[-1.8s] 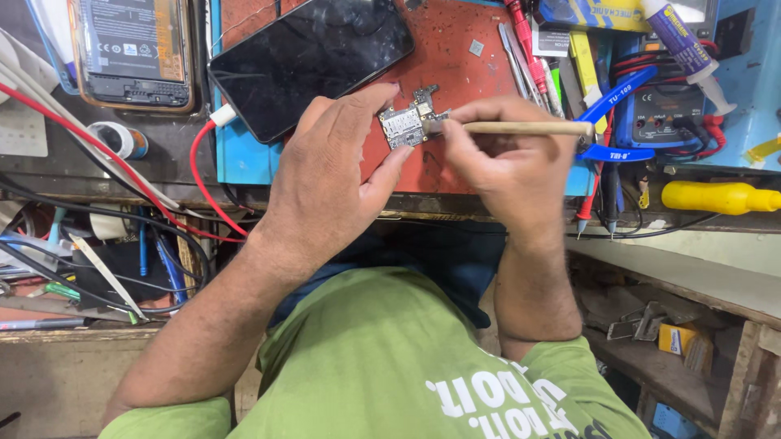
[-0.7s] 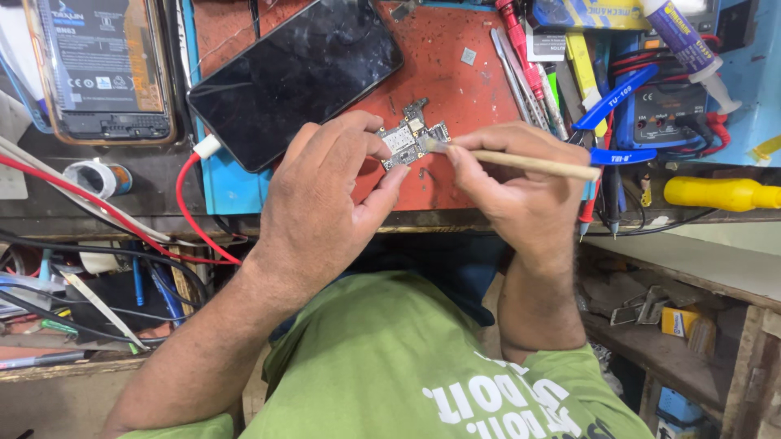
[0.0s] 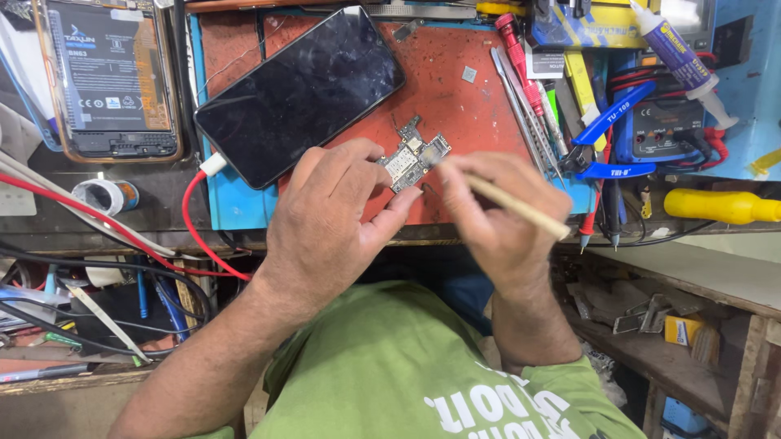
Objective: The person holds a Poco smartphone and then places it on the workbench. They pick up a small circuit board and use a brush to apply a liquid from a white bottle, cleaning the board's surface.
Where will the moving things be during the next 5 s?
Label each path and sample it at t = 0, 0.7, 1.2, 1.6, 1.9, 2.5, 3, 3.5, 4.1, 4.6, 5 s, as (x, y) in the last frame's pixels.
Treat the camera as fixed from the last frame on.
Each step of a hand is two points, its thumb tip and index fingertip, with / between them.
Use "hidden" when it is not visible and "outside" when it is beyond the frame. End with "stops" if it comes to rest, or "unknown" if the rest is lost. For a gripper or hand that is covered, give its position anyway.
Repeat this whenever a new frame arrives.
wooden-handled brush: (498, 195) (502, 186) (500, 189) (502, 185) (495, 203) (505, 198) (502, 188) (504, 191) (527, 171) (523, 166) (510, 175)

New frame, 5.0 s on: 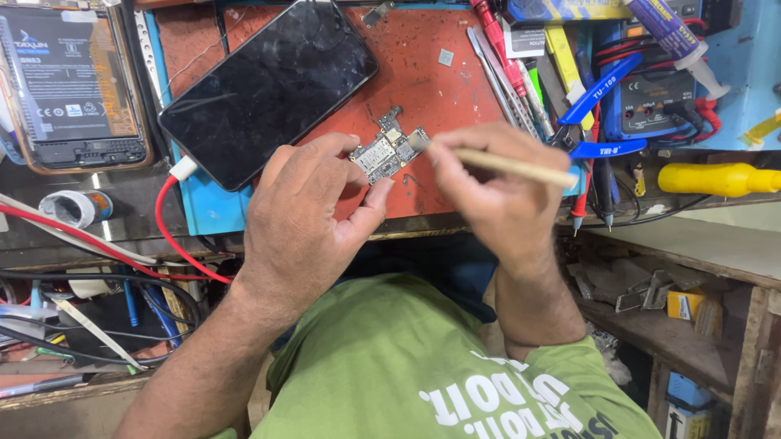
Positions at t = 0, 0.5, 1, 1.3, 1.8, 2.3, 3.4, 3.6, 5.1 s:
wooden-handled brush: (494, 161) (488, 160) (477, 176) (496, 162) (482, 187) (481, 195) (476, 188) (480, 188) (482, 182)
right hand: (433, 151)/(439, 140) (429, 149)/(437, 138) (427, 151)/(435, 138) (431, 151)/(439, 140) (430, 160)/(438, 147) (426, 171)/(428, 160) (426, 171)/(426, 158) (430, 169)/(430, 155) (431, 155)/(440, 144)

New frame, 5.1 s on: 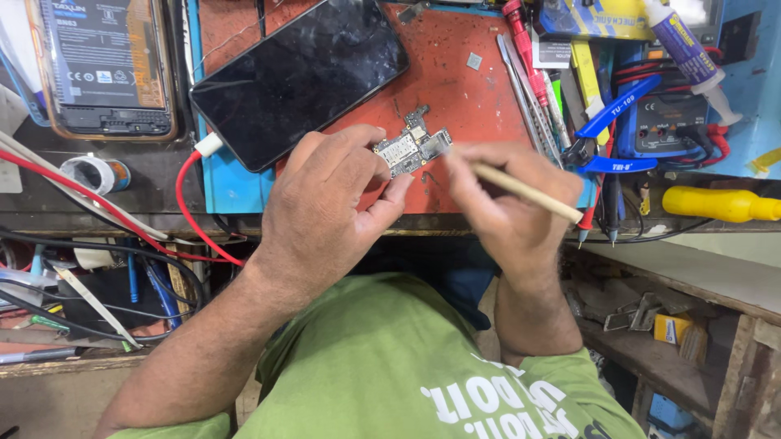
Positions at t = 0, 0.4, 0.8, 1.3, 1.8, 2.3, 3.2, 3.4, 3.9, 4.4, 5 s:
wooden-handled brush: (505, 182) (507, 189) (507, 173) (509, 147) (507, 144) (514, 163) (524, 146) (520, 144) (511, 159) (497, 206) (486, 193)
right hand: (458, 151)/(467, 141) (456, 157)/(467, 147) (450, 150)/(459, 141) (448, 149)/(458, 139) (446, 151)/(454, 138) (455, 150)/(463, 143) (458, 147)/(466, 140) (455, 146)/(463, 139) (455, 148)/(461, 140) (449, 178)/(450, 162) (445, 178)/(445, 161)

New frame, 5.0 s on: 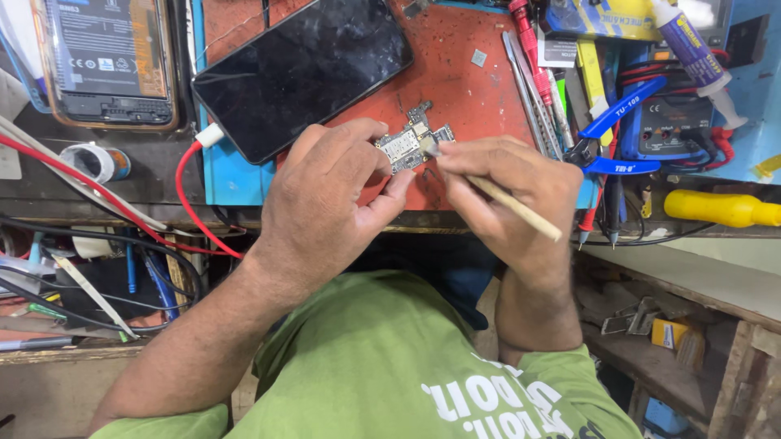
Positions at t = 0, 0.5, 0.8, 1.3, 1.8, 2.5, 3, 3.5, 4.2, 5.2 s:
wooden-handled brush: (492, 190) (501, 199) (500, 181) (503, 199) (505, 178) (503, 181) (504, 184) (501, 178) (530, 165) (581, 171)
right hand: (451, 174)/(452, 157) (450, 170)/(451, 156) (451, 166)/(452, 153) (453, 167)/(454, 154) (458, 164)/(458, 148) (460, 165)/(460, 150) (456, 165)/(453, 152) (453, 166)/(454, 151) (469, 155)/(476, 147) (531, 148)/(532, 148)

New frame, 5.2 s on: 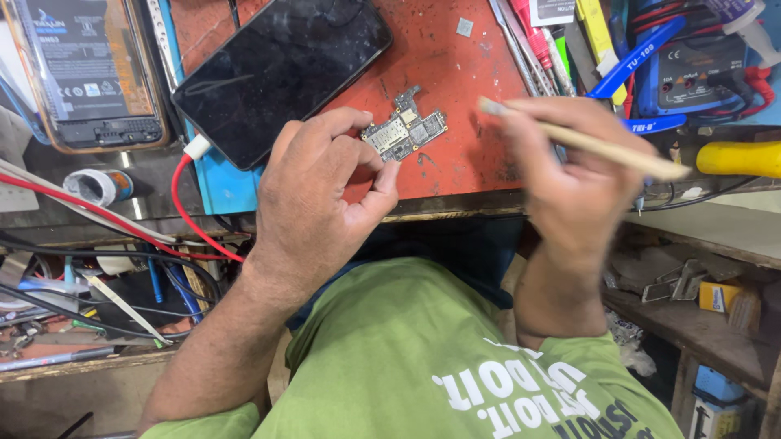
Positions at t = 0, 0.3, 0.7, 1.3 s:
wooden-handled brush: (582, 140) (527, 97) (473, 66) (473, 66)
right hand: (518, 121)/(519, 121) (530, 124)/(543, 118) (448, 168)/(462, 116) (412, 196)/(420, 133)

